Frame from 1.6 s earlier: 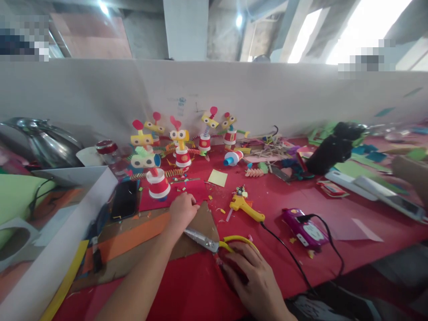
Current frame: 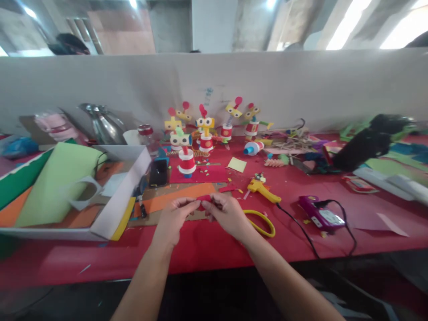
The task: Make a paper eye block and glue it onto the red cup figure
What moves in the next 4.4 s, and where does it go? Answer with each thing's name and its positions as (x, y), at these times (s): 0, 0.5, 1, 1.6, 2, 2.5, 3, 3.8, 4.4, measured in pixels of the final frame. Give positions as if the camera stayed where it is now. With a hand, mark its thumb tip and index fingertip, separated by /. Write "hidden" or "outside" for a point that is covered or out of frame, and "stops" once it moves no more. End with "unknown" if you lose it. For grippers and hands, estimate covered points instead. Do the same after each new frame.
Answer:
scissors with red and yellow handles: (249, 221) (249, 221) (206, 234) (169, 239) (173, 239) (175, 241) (176, 243) (175, 248) (175, 252)
small red paper piece: (202, 204) (168, 216) (147, 217) (138, 214) (137, 215) (136, 218) stops
left hand: (202, 201)/(201, 204) (165, 218)/(163, 219) (145, 220)/(142, 225) (139, 214)/(134, 226) (138, 215)/(135, 224) (135, 220)/(130, 227) (136, 220)/(131, 227) (131, 217)/(130, 220) (144, 219)/(143, 219)
right hand: (202, 201)/(205, 207) (252, 233)/(245, 218) (212, 275)/(207, 238) (165, 256)/(166, 247) (167, 247)/(169, 242) (175, 256)/(178, 237) (175, 258)/(176, 242) (174, 264)/(181, 242) (173, 270)/(178, 249)

